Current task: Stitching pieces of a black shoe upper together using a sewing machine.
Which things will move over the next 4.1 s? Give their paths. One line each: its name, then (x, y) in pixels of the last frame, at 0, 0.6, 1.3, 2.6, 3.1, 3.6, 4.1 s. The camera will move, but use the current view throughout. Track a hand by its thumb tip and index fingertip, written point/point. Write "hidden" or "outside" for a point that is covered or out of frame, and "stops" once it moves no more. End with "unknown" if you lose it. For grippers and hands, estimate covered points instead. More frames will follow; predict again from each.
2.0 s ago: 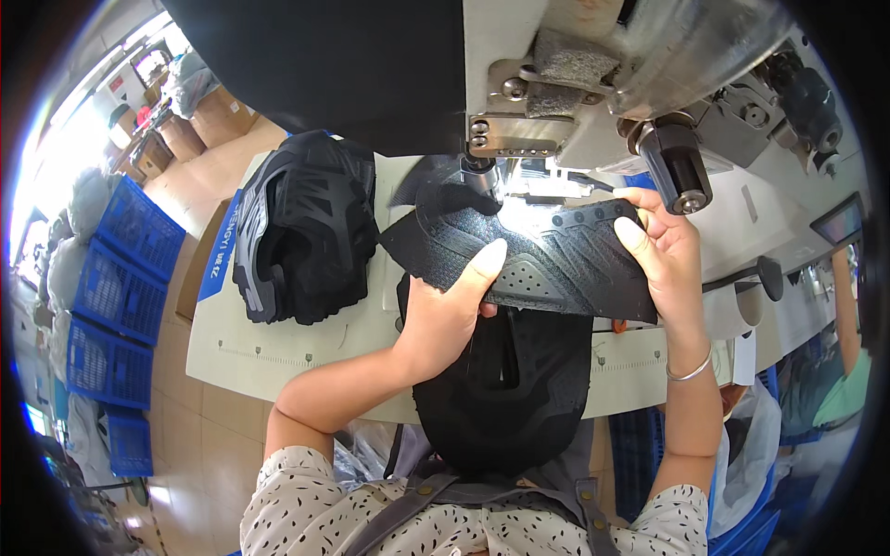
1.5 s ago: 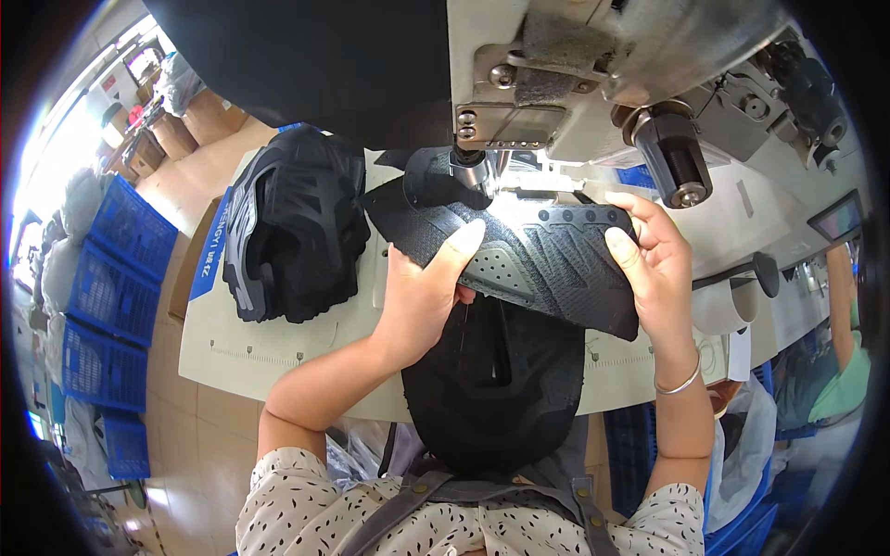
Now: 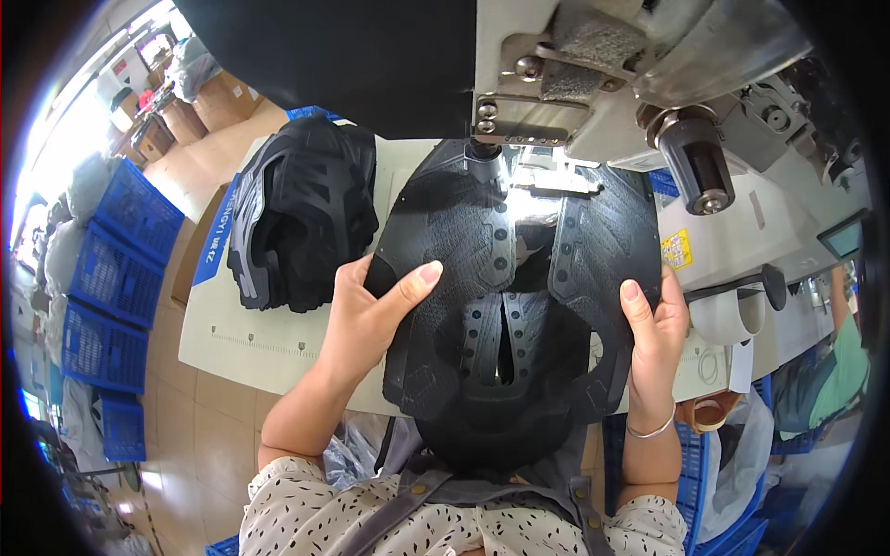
black shoe upper: (508, 257) (514, 211) (278, 183) (309, 195) stops
black shoe upper: (503, 364) (503, 364) (503, 364) (501, 352) (499, 333) (526, 313) (522, 278)
left hand: (434, 266)/(438, 270) (426, 192)/(419, 198) (237, 206)/(240, 209) (440, 299)/(398, 250) (453, 326)/(486, 283) (478, 280)/(499, 238) (479, 294)/(493, 293)
right hand: (629, 282)/(631, 255) (621, 221)/(615, 197) (579, 211)/(572, 201) (557, 346)/(554, 310) (596, 304)/(574, 284) (616, 291)/(602, 260) (605, 316)/(598, 290)

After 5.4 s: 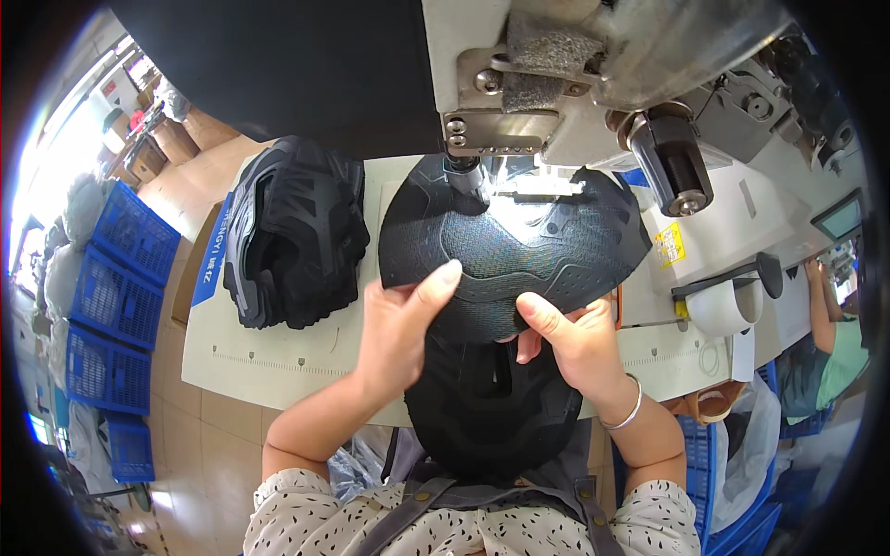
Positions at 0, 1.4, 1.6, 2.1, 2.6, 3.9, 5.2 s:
black shoe upper: (512, 250) (518, 258) (519, 253) (517, 267) (497, 312) (503, 221) (295, 217)
left hand: (456, 272)/(468, 260) (473, 242)/(474, 240) (472, 235)/(471, 230) (460, 220)/(472, 233) (503, 338)/(509, 338) (417, 192)/(410, 194) (350, 278)/(330, 231)
right hand: (525, 302)/(516, 296) (621, 220)/(614, 198) (617, 221)/(612, 199) (612, 248)/(609, 212) (599, 336)/(597, 292) (609, 224)/(602, 200) (577, 292)/(580, 270)

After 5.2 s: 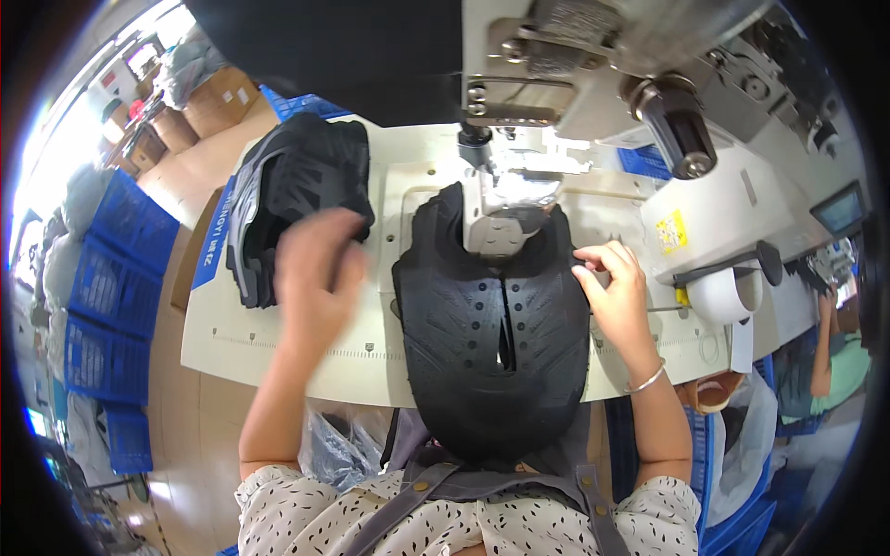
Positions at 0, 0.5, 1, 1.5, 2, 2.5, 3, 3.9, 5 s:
black shoe upper: (496, 334) (502, 331) (506, 349) (522, 310) (525, 296) (522, 250) (526, 239) (536, 212) (502, 226)
left hand: (354, 257)/(335, 209) (460, 325)/(426, 240) (465, 334)/(483, 331) (470, 287)/(492, 238) (466, 265)/(488, 220) (470, 269)/(487, 251) (476, 241)/(488, 248) (459, 199)/(469, 195) (498, 243)/(504, 249)
right hand: (579, 276)/(583, 254) (585, 294)/(586, 268) (611, 278)/(592, 250) (626, 256)/(605, 232) (611, 265)/(586, 233) (598, 279)/(580, 237) (596, 244)/(586, 224) (573, 235)/(564, 221) (622, 218)/(616, 199)

